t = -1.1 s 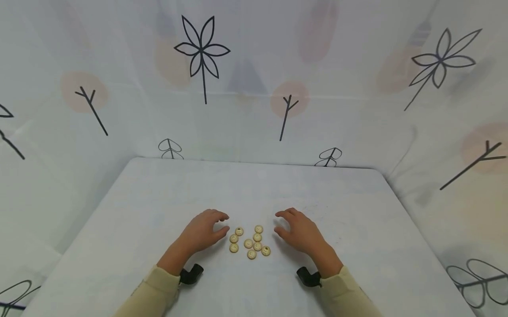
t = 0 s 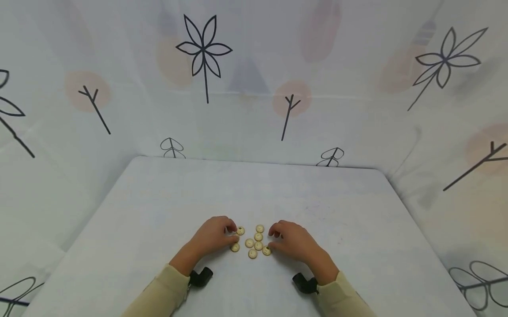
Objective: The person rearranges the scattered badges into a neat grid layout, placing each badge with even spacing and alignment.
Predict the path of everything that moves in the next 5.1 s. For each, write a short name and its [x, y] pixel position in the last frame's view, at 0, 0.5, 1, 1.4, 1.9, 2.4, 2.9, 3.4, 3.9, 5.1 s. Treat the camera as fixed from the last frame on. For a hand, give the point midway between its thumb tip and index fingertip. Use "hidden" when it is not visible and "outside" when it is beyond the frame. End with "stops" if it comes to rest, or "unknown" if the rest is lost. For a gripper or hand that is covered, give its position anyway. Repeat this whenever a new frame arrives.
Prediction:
round cream badge with dark mark: [267, 251] [267, 251] [266, 249] [267, 249] [268, 246] [273, 234] [280, 223] [290, 216] [299, 213] [319, 209]
right hand: [277, 243] [273, 250] [272, 254] [272, 254] [273, 250] [280, 237] [287, 226] [297, 219] [307, 215] [327, 211]

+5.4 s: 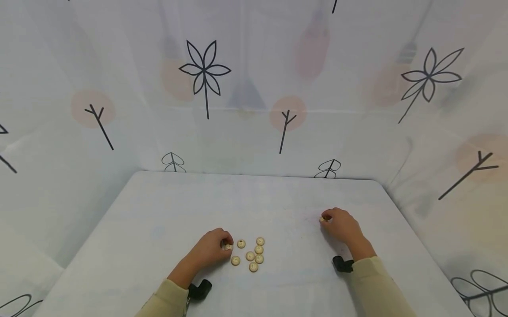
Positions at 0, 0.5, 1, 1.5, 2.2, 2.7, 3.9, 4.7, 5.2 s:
right hand: [331, 222] [336, 221] [337, 221] [337, 221] [331, 219] [319, 221] [300, 227] [290, 231] [282, 236]

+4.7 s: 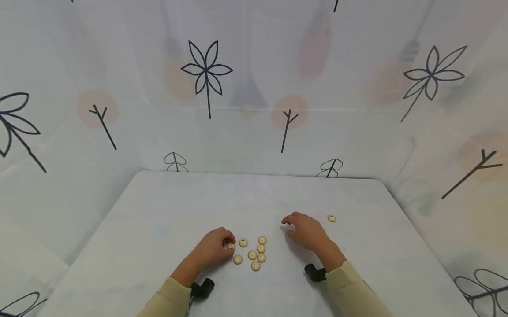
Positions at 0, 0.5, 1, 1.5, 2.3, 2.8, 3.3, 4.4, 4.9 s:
round cream badge: [262, 240] [262, 240] [262, 240] [262, 240] [262, 240] [263, 241] [269, 237] [284, 228] [291, 226]
right hand: [292, 230] [284, 235] [277, 239] [272, 242] [268, 243] [271, 243] [276, 239] [290, 232] [297, 229]

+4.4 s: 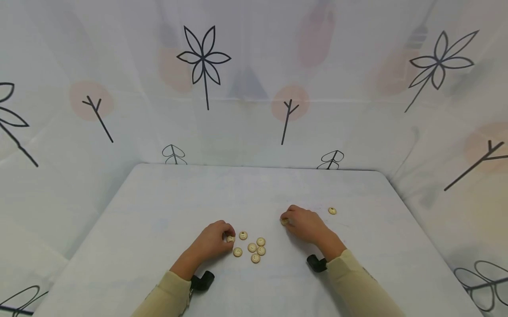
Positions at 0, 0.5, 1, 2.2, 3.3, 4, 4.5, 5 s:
round cream badge: [284, 221] [291, 218] [298, 217] [312, 213] [320, 211] stops
right hand: [291, 224] [298, 221] [305, 219] [319, 214] [327, 213] stops

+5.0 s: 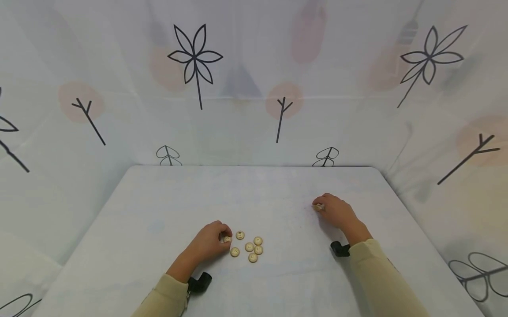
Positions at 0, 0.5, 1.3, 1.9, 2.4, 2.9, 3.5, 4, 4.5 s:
right hand: [324, 208] [318, 211] [305, 214] [294, 219] [285, 226] [276, 232] [268, 239] [264, 244] [264, 243]

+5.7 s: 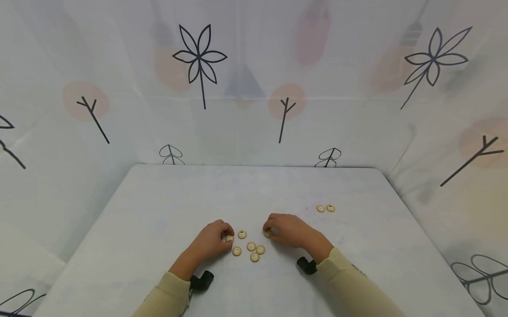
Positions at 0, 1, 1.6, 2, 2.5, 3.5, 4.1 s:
round cream badge: [268, 233] [281, 225] [288, 220] [293, 218] [298, 214] [308, 210] [310, 209]
right hand: [275, 236] [289, 228] [296, 223] [300, 220] [306, 216] [315, 213] [318, 210]

